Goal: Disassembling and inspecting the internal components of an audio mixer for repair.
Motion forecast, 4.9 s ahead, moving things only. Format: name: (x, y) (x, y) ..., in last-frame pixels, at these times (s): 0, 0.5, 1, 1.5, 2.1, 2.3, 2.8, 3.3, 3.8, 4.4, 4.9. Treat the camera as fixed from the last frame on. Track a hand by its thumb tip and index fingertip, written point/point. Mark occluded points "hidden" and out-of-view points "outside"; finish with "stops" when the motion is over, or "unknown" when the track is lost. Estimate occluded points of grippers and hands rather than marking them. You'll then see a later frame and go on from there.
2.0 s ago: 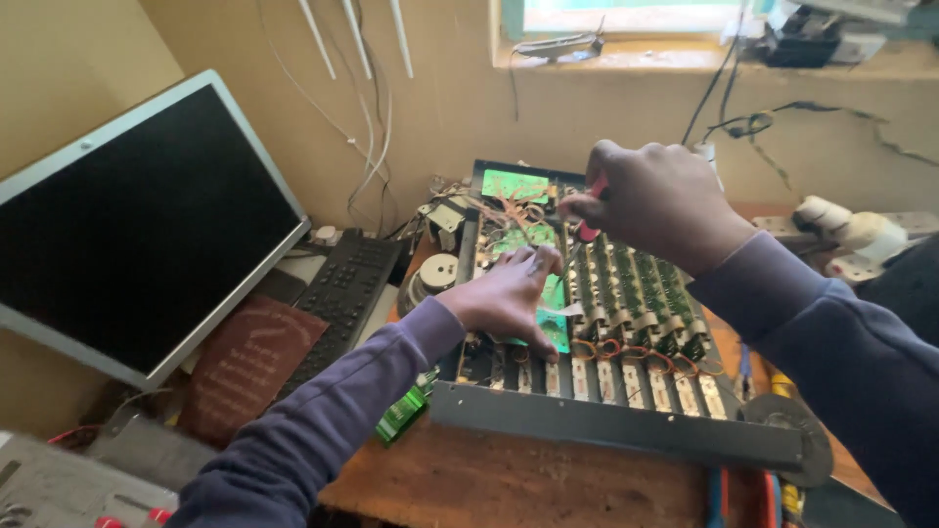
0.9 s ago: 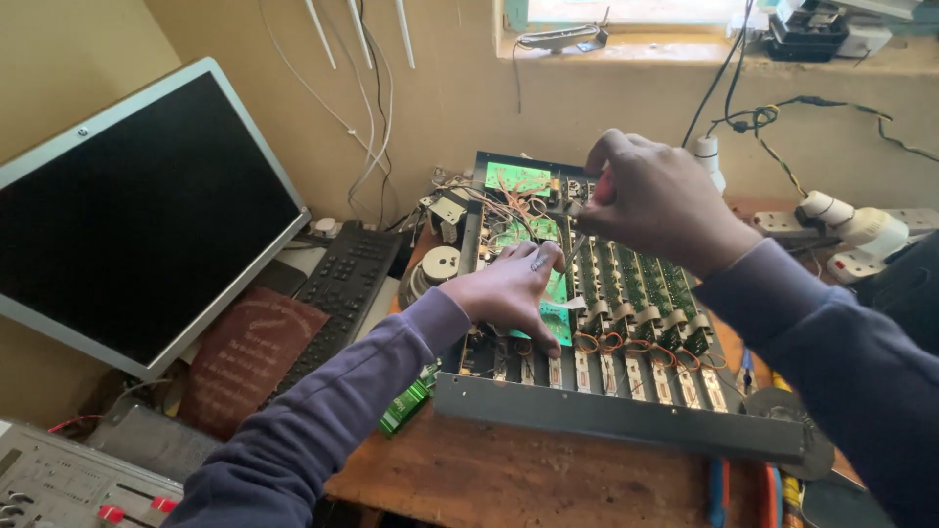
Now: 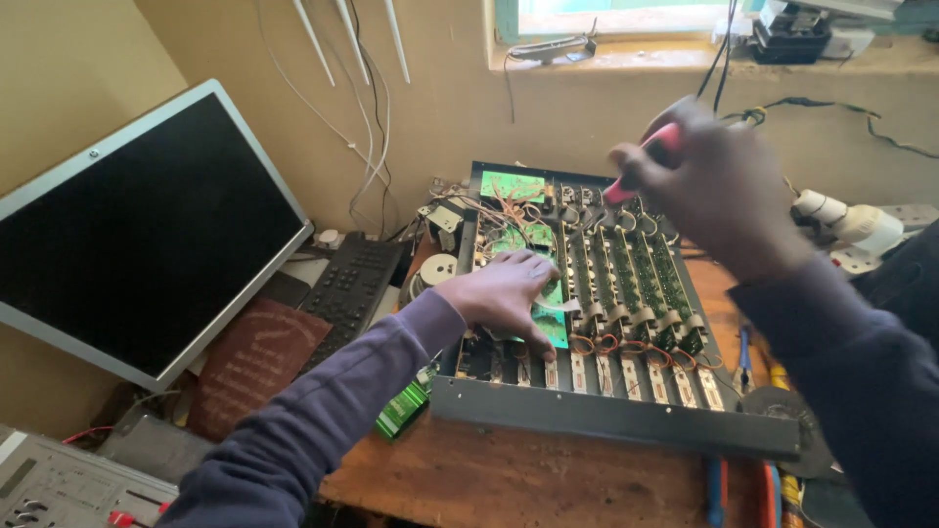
pink-handled screwdriver: (619, 191) (681, 205) (682, 207) (800, 280) (804, 351) (812, 352) (818, 367) stops
bundle of pale and black wires: (467, 204) (467, 204) (467, 204) (467, 204) (467, 204) (467, 204) (467, 204) (467, 204) (476, 206) (522, 203) (535, 184)
left hand: (556, 356)/(560, 277) (554, 359)/(563, 277) (556, 360)/(564, 278) (536, 338)/(534, 292) (516, 329)/(473, 261) (516, 332)/(479, 257) (517, 283)/(457, 243) (538, 291)/(483, 223) (459, 204)/(476, 190) (504, 190)/(516, 183) (518, 177)/(545, 145)
right hand: (618, 155)/(654, 159) (690, 161)/(723, 174) (691, 165)/(723, 177) (803, 287)/(825, 314) (794, 376)/(815, 385) (808, 352)/(836, 351) (737, 373)/(726, 360) (700, 327)/(697, 304) (716, 331)/(715, 313) (733, 310)/(726, 284) (536, 203)/(524, 198)

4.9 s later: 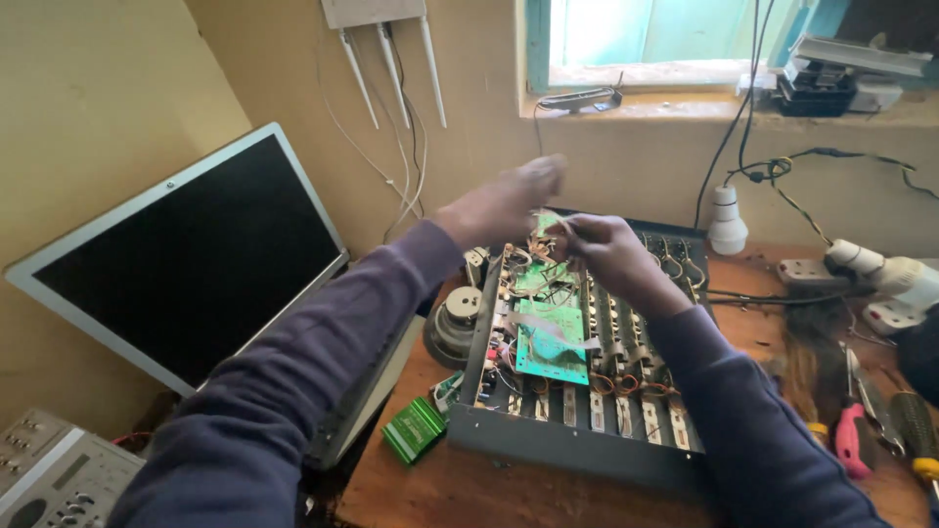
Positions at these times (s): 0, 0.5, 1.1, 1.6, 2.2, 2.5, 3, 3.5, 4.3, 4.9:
bundle of pale and black wires: (555, 220) (539, 236) (493, 214) (461, 242) stops
left hand: (539, 213)/(566, 185) (484, 237)/(495, 230) (432, 232)/(448, 237) (480, 341)/(459, 329) (477, 332)/(493, 311) (484, 326)/(493, 291) (481, 320)/(496, 279) (480, 298)/(465, 249) (486, 277)/(490, 267) (493, 275)/(485, 260)
right hand: (555, 238)/(545, 233) (578, 271)/(570, 268) (570, 292)/(580, 256) (556, 456)/(563, 355) (505, 471)/(543, 421) (507, 466)/(543, 410) (509, 463)/(550, 413) (512, 461)/(553, 410) (512, 456)/(553, 398) (514, 457)/(552, 400)

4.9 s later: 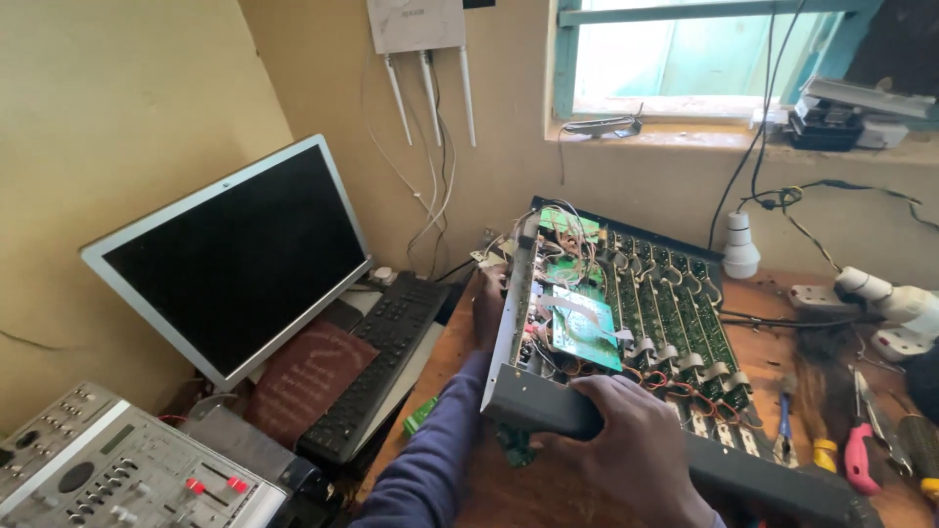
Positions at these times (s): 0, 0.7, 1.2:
black audio mixer: (634, 337) (660, 313) (672, 265)
metal power transformer: (490, 261) (504, 259) (514, 262)
left hand: (514, 282)/(507, 268) (531, 280)/(515, 273) (637, 278)/(594, 238)
right hand: (533, 441)/(570, 391) (598, 403)/(649, 357) (645, 349)/(704, 316)

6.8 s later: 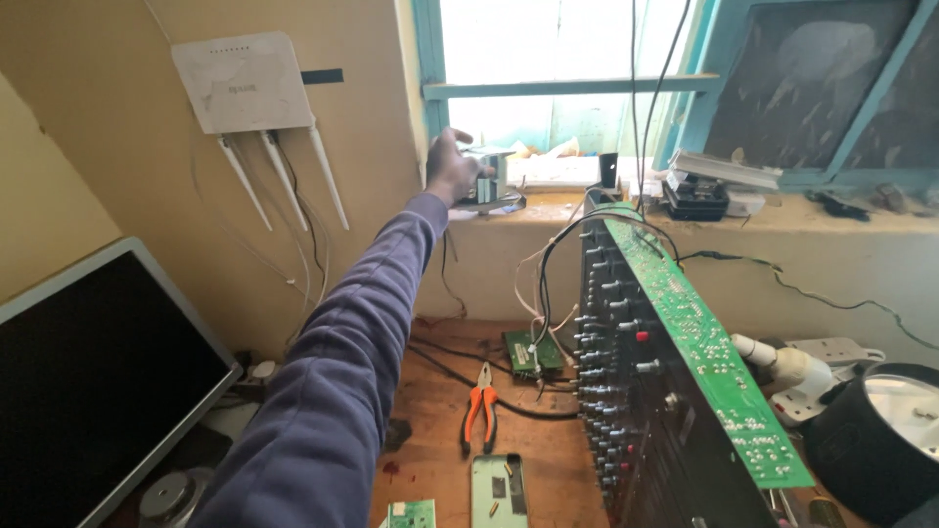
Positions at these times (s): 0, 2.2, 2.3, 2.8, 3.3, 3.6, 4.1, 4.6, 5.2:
left hand: (492, 169)/(470, 140) (498, 177)/(476, 173) (498, 178)/(477, 174) (495, 178)/(475, 176) (492, 179)/(472, 175) (492, 179)/(472, 171) (487, 178)/(468, 170) (480, 175)/(461, 171) (480, 171)/(461, 166)

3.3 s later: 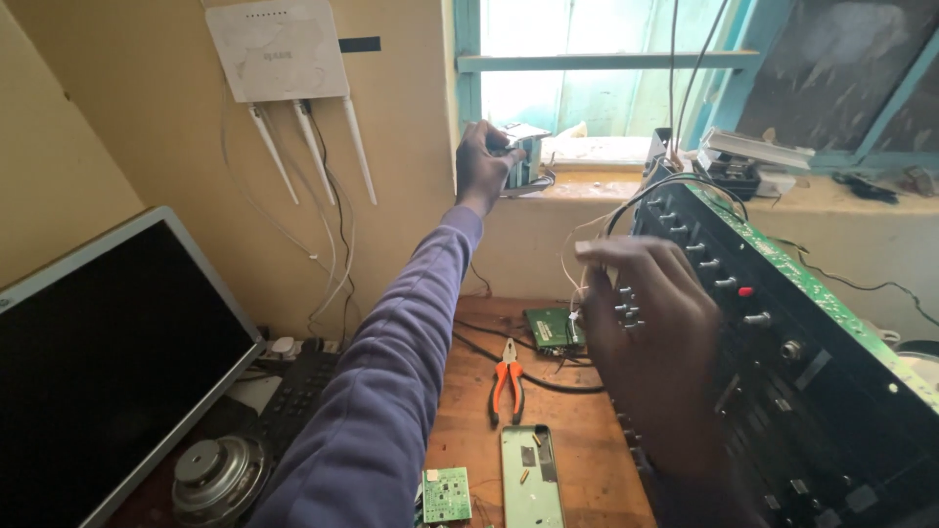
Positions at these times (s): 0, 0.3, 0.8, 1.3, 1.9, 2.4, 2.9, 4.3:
metal power transformer: (521, 155) (517, 155) (514, 155) (512, 152) (510, 150) (523, 124) (576, 123) (621, 152)
flat silver metal part: (528, 186) (528, 186) (524, 189) (522, 187) (519, 186) (519, 175) (507, 172) (507, 172)
left hand: (524, 151)/(505, 146) (523, 152)/(503, 144) (519, 151)/(500, 142) (512, 148)/(493, 143) (512, 144)/(493, 138) (525, 120)/(506, 115) (573, 113)/(552, 110) (602, 151)/(616, 121)
right hand: (591, 268)/(582, 255) (531, 224)/(546, 183) (534, 184)/(557, 178) (528, 185)/(546, 173) (527, 186)/(545, 175) (518, 186)/(540, 176) (582, 184)/(590, 179) (597, 190)/(614, 181)

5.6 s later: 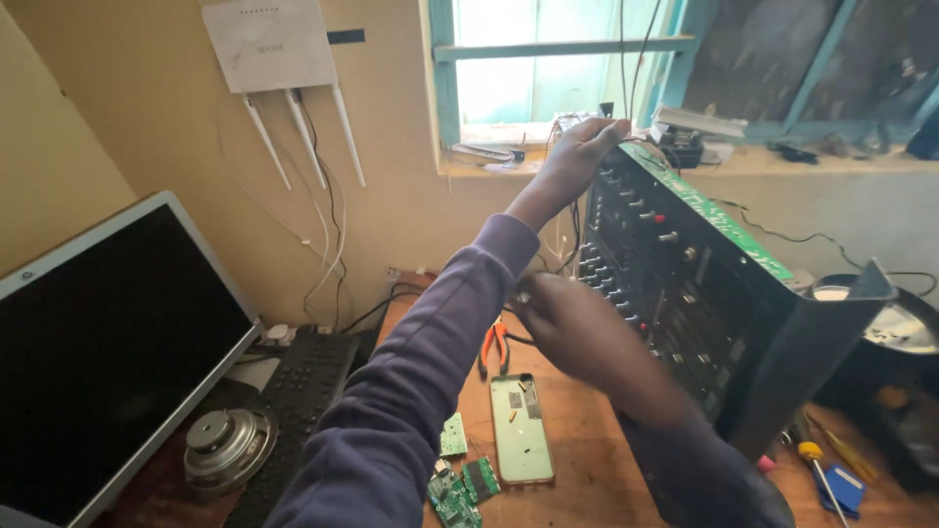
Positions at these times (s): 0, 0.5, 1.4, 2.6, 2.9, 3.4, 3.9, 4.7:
black audio mixer: (690, 293) (698, 321) (724, 345) (698, 315) (694, 319) (697, 319) (708, 318) (645, 295)
bundle of pale and black wires: (631, 144) (630, 147) (760, 107) hidden hidden hidden hidden hidden
left hand: (632, 121)/(628, 121) (638, 171)/(585, 133) outside/(850, 7) (626, 356)/(625, 336) (605, 325)/(614, 311) (622, 279)/(621, 282) (624, 283)/(619, 277) (424, 190)/(446, 181)
right hand: (523, 314)/(511, 295) (762, 299)/(798, 269) (819, 296)/(842, 280) (816, 285)/(830, 270) (818, 300)/(828, 276) (817, 285)/(835, 276) (745, 336)/(852, 314) (766, 363)/(861, 303)

